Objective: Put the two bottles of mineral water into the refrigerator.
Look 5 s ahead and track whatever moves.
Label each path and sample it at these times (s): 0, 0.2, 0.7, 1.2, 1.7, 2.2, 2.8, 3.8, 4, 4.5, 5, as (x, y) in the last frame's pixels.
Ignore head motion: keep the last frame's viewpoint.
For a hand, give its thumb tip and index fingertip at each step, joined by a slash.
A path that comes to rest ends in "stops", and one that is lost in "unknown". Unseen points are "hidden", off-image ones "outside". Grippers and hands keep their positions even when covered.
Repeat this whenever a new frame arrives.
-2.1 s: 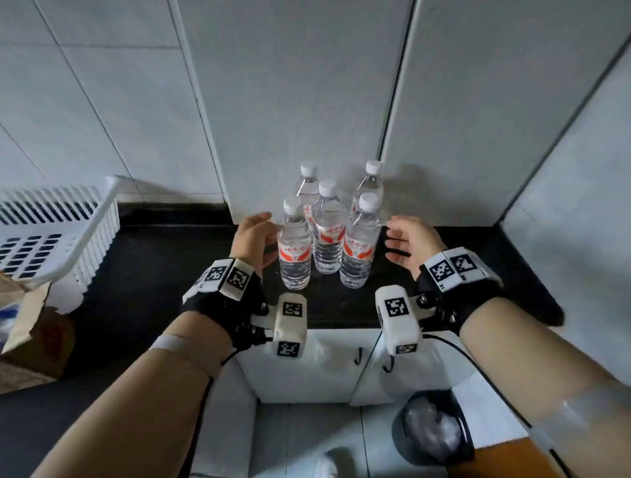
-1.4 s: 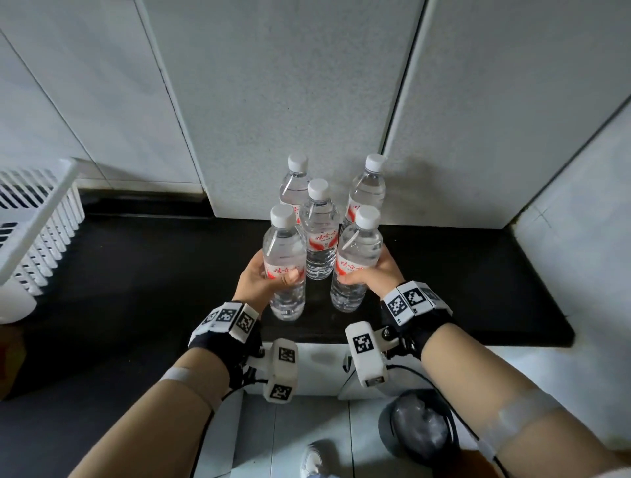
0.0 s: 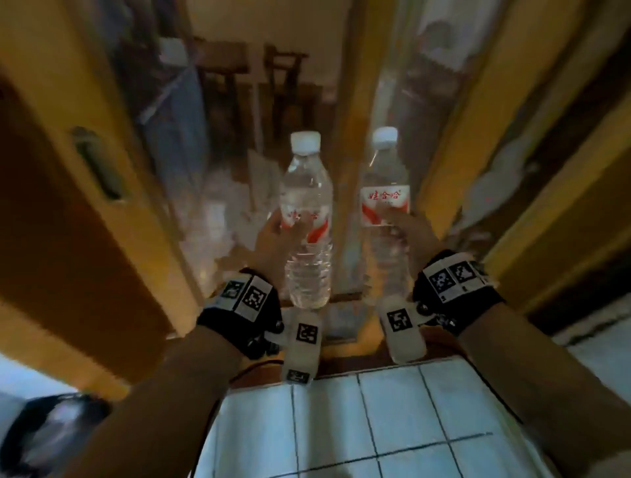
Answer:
clear water bottle with red label: (307, 223) (439, 185) outside outside outside (616, 176) outside outside outside outside outside
clear water bottle with red label: (385, 215) (514, 193) outside outside outside outside outside outside outside outside outside
left hand: (308, 207)/(312, 217) (448, 178)/(436, 185) outside outside outside (630, 163)/outside outside outside outside outside outside
right hand: (368, 205)/(373, 210) (504, 182)/(499, 183) outside outside outside outside outside outside outside outside outside

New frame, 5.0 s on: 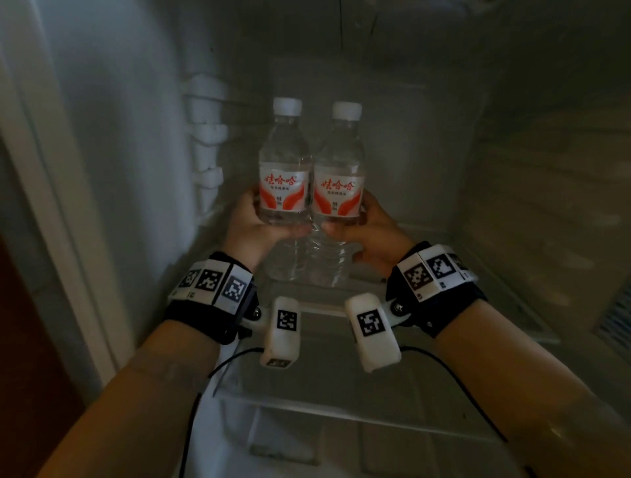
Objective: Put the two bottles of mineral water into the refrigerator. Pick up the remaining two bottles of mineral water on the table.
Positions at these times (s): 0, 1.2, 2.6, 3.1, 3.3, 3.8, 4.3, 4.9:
clear water bottle with red label: (284, 192) (257, 187) (247, 195) stops
clear water bottle with red label: (337, 195) (306, 189) stops
left hand: (313, 226)/(282, 190) (284, 240)/(226, 183) (202, 241)/(206, 232) unknown
right hand: (322, 228)/(336, 190) (292, 223)/(311, 185) (278, 196)/(321, 173) unknown

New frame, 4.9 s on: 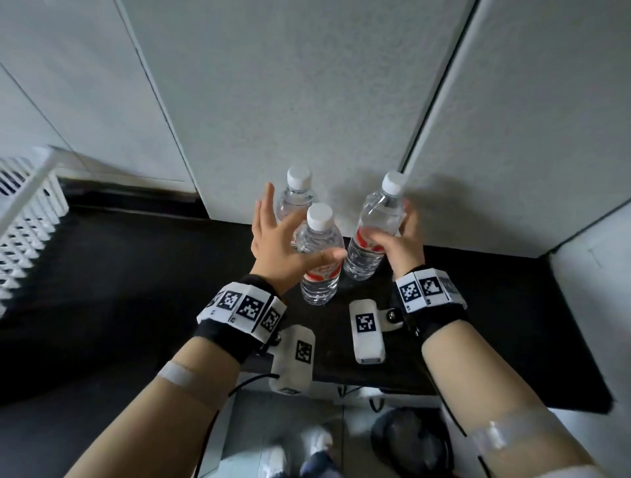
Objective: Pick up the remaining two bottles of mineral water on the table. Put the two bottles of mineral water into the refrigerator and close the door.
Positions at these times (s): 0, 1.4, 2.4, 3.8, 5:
clear water bottle with red label: (375, 229) outside hidden hidden hidden
clear water bottle with red label: (319, 256) outside hidden hidden hidden
clear water bottle with red label: (295, 202) outside hidden hidden hidden

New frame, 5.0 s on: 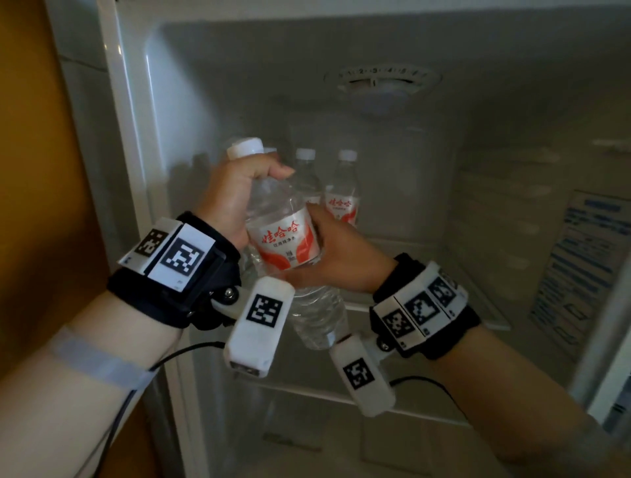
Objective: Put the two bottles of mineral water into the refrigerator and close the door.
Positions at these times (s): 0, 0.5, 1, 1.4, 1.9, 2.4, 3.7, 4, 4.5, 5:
clear water bottle with red label: (286, 241) (384, 199) (376, 218) stops
clear water bottle with red label: hidden (275, 222) (272, 223) (274, 225) (358, 213) (429, 216) (420, 222) stops
left hand: (291, 175)/(286, 162) (277, 113)/(287, 146) (274, 132)/(292, 157) (275, 135)/(294, 159) (375, 112)/(379, 138) (360, 145)/(362, 130) (353, 184)/(351, 152) (381, 276)/(397, 265) unknown
right hand: (277, 281)/(279, 216) (358, 216)/(382, 181) (352, 229)/(367, 207) (356, 231)/(387, 199) (335, 239)/(361, 192) (403, 236)/(421, 204) (404, 233)/(432, 210) (415, 287)/(426, 260) outside unknown

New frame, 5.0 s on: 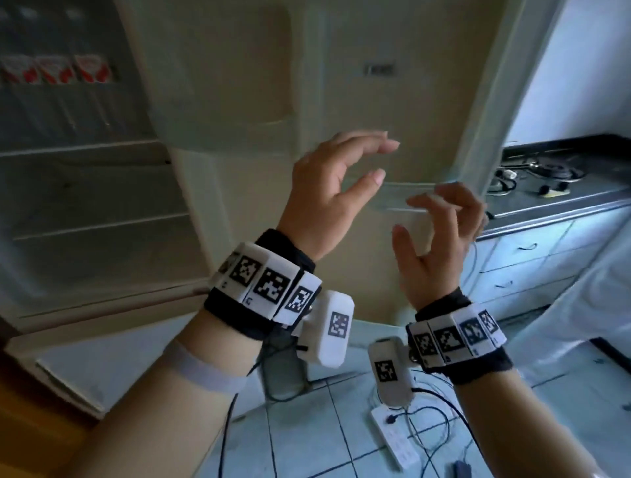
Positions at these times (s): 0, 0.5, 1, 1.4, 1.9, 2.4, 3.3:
white refrigerator door: (335, 148) (338, 163) (175, 366) outside outside outside (30, 139)
left hand: (372, 170)/(385, 147) (396, 204)/(387, 214) (2, 381)/(52, 343) outside outside outside outside
right hand: (390, 226)/(402, 200) (485, 191)/(479, 182) outside/(256, 265) outside outside outside outside

